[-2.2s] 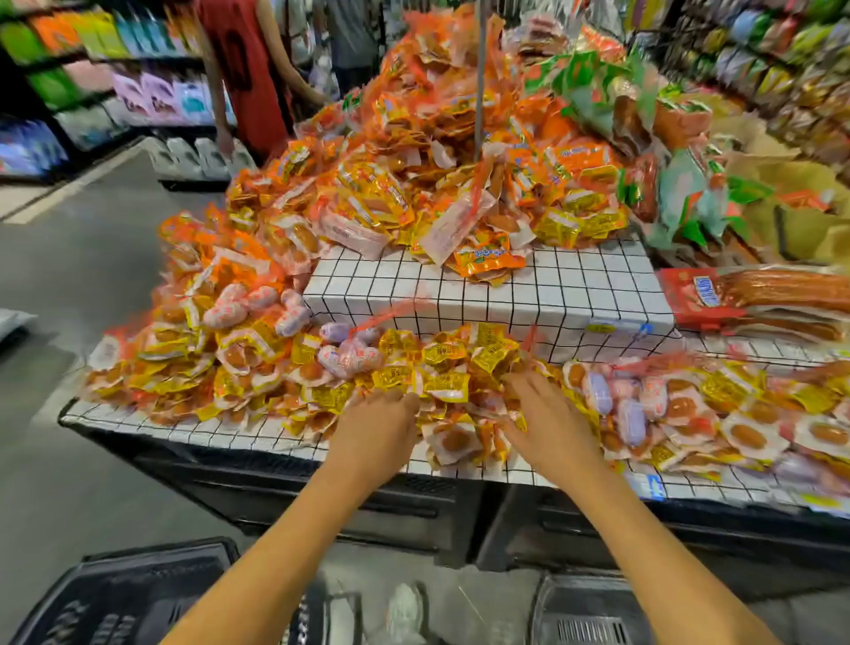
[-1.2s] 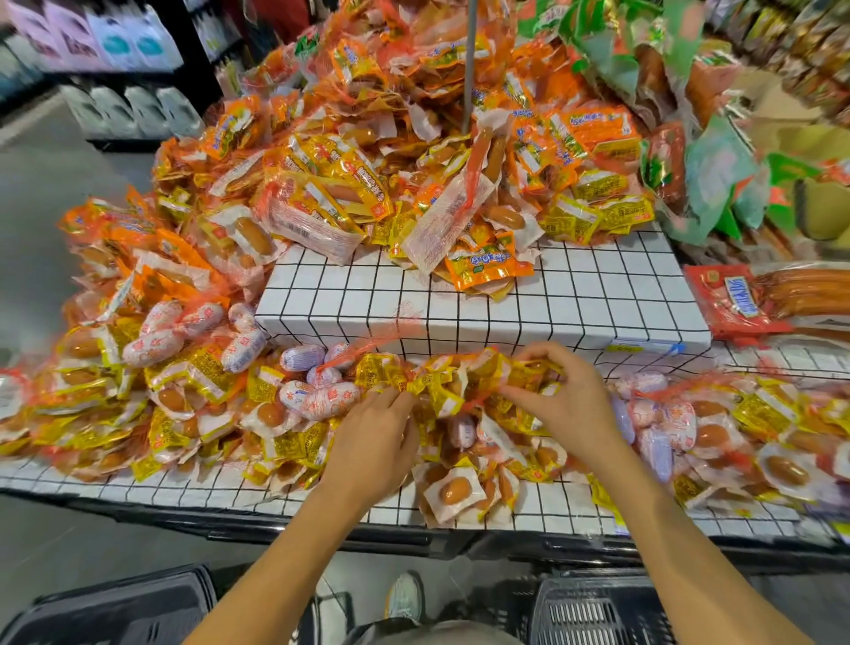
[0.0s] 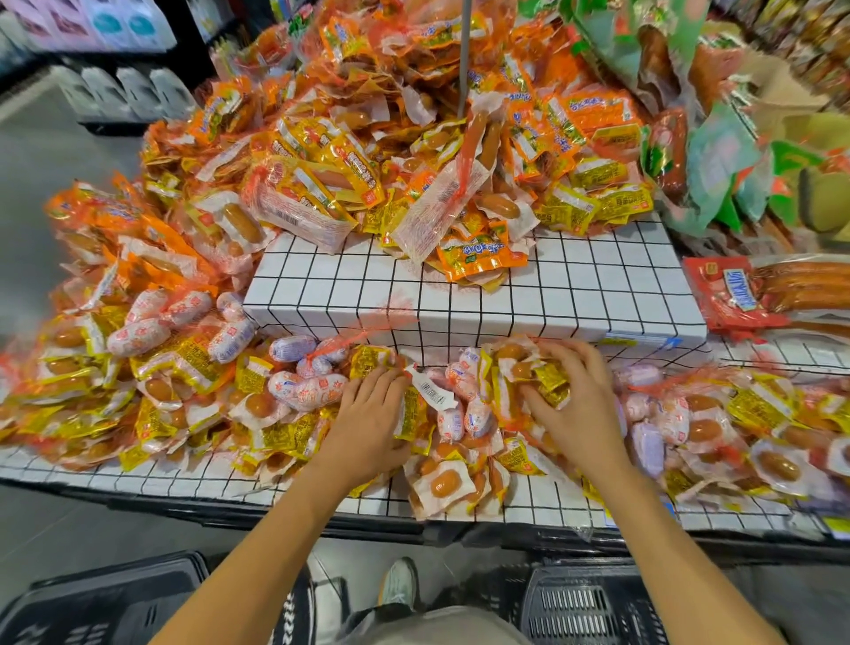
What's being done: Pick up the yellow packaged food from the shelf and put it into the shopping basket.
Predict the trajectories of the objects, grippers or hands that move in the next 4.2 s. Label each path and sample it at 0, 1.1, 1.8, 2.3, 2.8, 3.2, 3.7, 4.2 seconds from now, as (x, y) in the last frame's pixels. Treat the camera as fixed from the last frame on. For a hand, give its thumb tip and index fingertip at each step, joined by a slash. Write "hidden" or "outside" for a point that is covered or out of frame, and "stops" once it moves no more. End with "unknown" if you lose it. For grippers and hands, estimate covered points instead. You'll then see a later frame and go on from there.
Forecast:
net bag of yellow snack packets: (392, 396) (392, 385) (428, 377) (441, 358) (476, 368) (558, 368) (817, 623) outside
net bag of yellow snack packets: (529, 392) (525, 402) (539, 397) (567, 392) (622, 405) (712, 453) outside outside
left hand: (417, 452)/(406, 383) (404, 388)/(393, 352) (431, 379)/(423, 345) (439, 360)/(435, 330) (478, 359)/(470, 333) (569, 363)/(568, 330) (835, 644)/(826, 567) outside
right hand: (525, 390)/(540, 348) (522, 381)/(538, 362) (540, 363)/(556, 345) (569, 352)/(587, 338) (630, 357)/(650, 349) (746, 426)/(772, 436) outside outside

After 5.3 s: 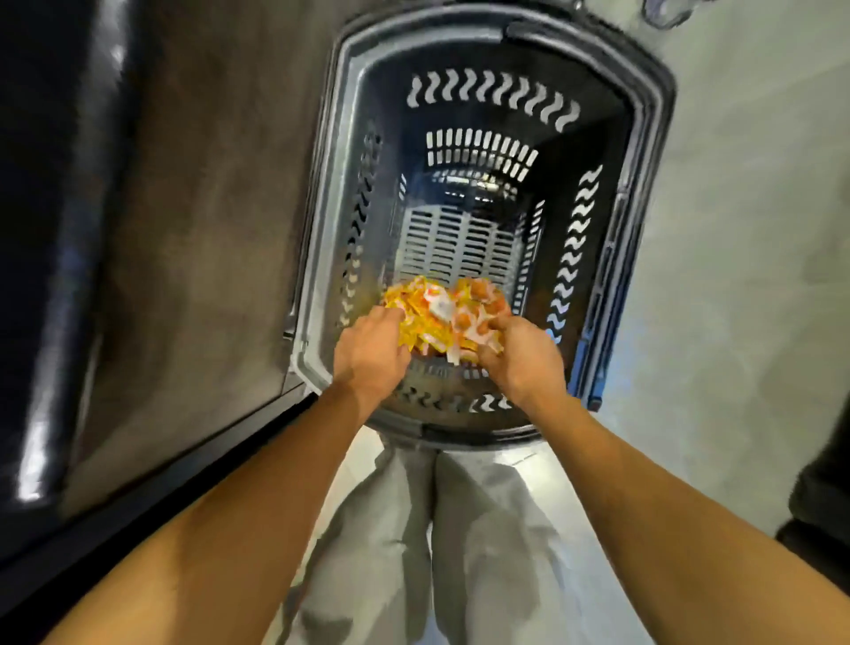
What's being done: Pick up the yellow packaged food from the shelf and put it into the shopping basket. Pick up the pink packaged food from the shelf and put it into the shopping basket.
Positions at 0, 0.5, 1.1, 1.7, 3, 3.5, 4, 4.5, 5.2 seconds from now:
net bag of yellow snack packets: (414, 315) (390, 391) (390, 391) hidden hidden hidden hidden hidden hidden
net bag of yellow snack packets: (470, 318) (517, 519) (517, 519) hidden hidden hidden hidden hidden hidden

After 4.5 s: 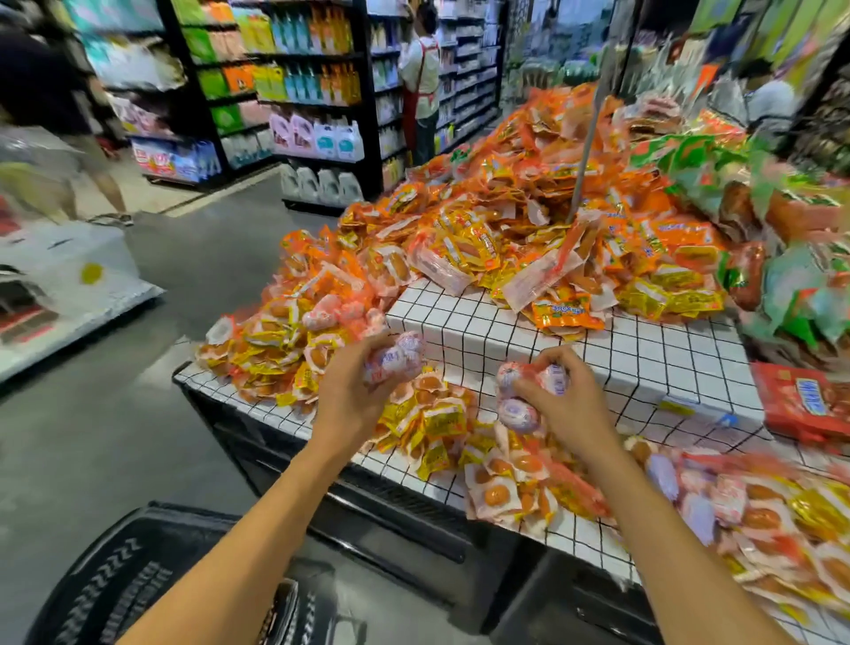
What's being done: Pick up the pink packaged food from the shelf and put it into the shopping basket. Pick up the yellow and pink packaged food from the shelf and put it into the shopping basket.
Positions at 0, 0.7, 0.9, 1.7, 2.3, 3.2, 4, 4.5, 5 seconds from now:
net bag of pink mini sausages: (394, 359) (32, 584) outside outside (104, 596) (180, 603) stops
net bag of pink mini sausages: (527, 394) (242, 525) (119, 564) (82, 520) (167, 579) (219, 590) stops
left hand: (406, 378)/(392, 342) (37, 605)/(9, 581) outside outside (106, 587)/(91, 585) (77, 577)/(79, 571) (99, 436)/(118, 425) (264, 407)/(277, 396) (322, 347)/(324, 313)
right hand: (512, 382)/(534, 372) (209, 526)/(218, 507) (80, 563)/(69, 552) (45, 507)/(31, 500) (138, 572)/(138, 556) (132, 541)/(135, 533) (159, 434)/(185, 411) (330, 435)/(349, 415) (377, 381)/(386, 364)

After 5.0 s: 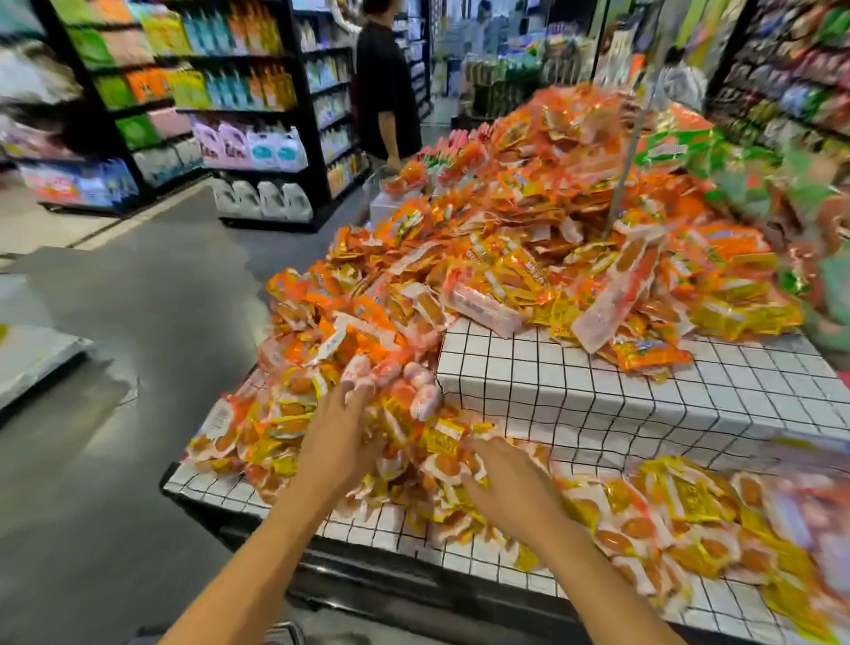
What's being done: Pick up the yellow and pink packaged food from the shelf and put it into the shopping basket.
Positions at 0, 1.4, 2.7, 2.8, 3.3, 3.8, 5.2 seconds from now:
net bag of pink mini sausages: (392, 382) (315, 367) (218, 461) (220, 459) (212, 482) outside outside
net bag of yellow snack packets: (393, 428) (386, 428) (403, 381) (406, 375) (385, 376) (269, 515) outside
left hand: (380, 434)/(372, 389) (280, 314)/(286, 318) (197, 414)/(204, 416) (197, 409)/(208, 409) (177, 435)/(184, 440) outside outside
right hand: (464, 470)/(462, 441) (393, 435)/(411, 385) (387, 362)/(398, 331) (391, 352)/(403, 320) (371, 356)/(379, 318) (242, 513)/(233, 465) outside

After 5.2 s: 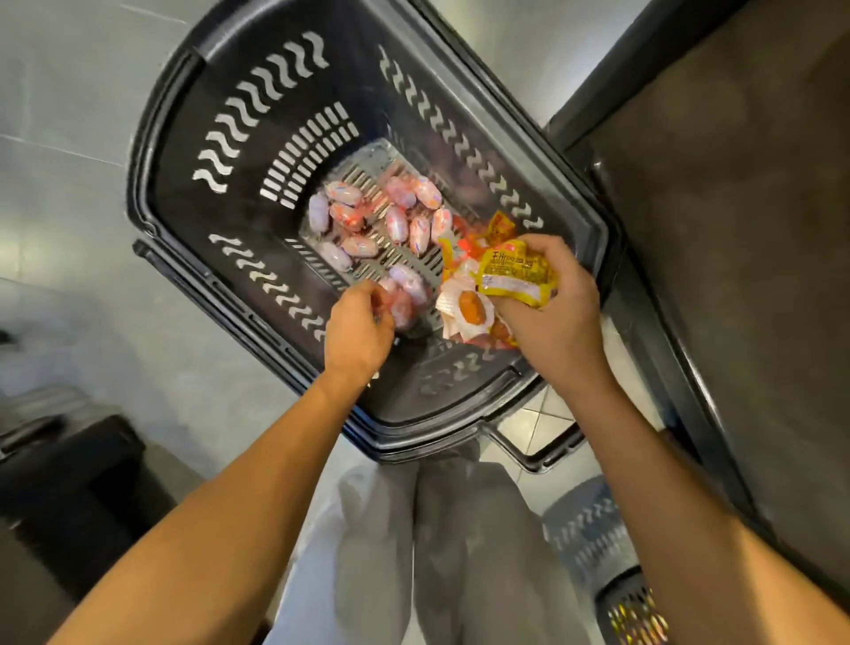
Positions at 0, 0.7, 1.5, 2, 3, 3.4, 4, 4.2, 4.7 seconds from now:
net bag of yellow snack packets: (487, 287) hidden hidden hidden outside outside outside stops

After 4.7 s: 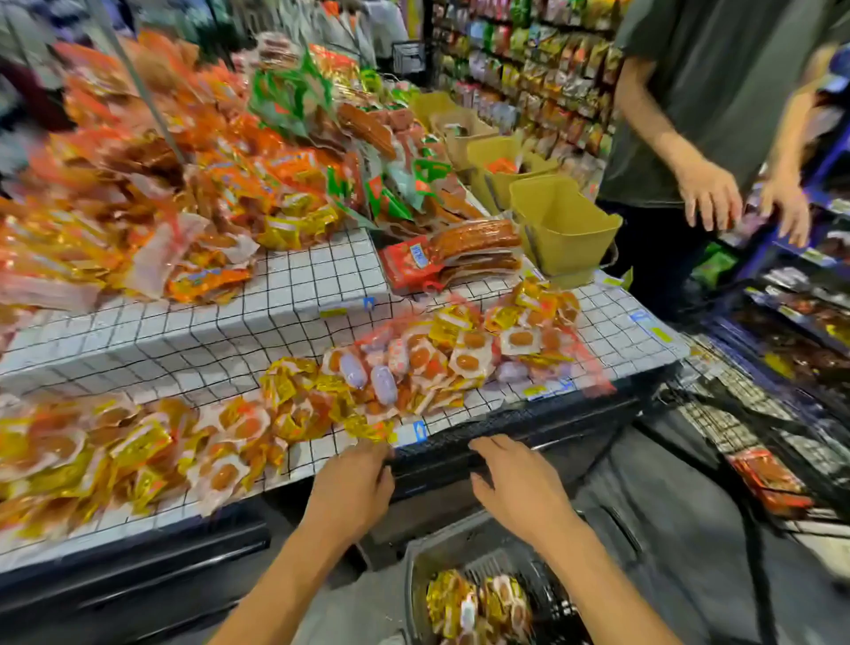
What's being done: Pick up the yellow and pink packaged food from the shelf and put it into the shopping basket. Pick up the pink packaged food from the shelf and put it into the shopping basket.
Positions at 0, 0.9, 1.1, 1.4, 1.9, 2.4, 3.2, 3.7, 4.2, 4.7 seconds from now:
net bag of pink mini sausages: (375, 367) (375, 367) (375, 367) (375, 367) (386, 360) (380, 344) (372, 323) (370, 319) (389, 305) (401, 404)
net bag of yellow snack packets: (534, 323) (534, 323) (534, 323) (534, 323) (524, 328) (534, 318) (517, 309) (505, 320) (506, 326) (533, 405)
left hand: (389, 466)/(393, 458) (389, 364)/(378, 326) (403, 375)/(385, 330) (397, 365)/(380, 350) (379, 354)/(383, 351) (363, 325)/(369, 324) (350, 291)/(359, 289) (353, 283)/(358, 283) (375, 264)/(380, 266) (384, 364)/(393, 364)
right hand: (469, 465)/(466, 431) (492, 343)/(501, 319) (503, 328)/(527, 286) (492, 330)/(522, 273) (505, 335)/(514, 302) (543, 287)/(538, 279) (523, 257)/(525, 248) (513, 276)/(511, 262) (522, 280)/(520, 265) (542, 361)/(538, 350)

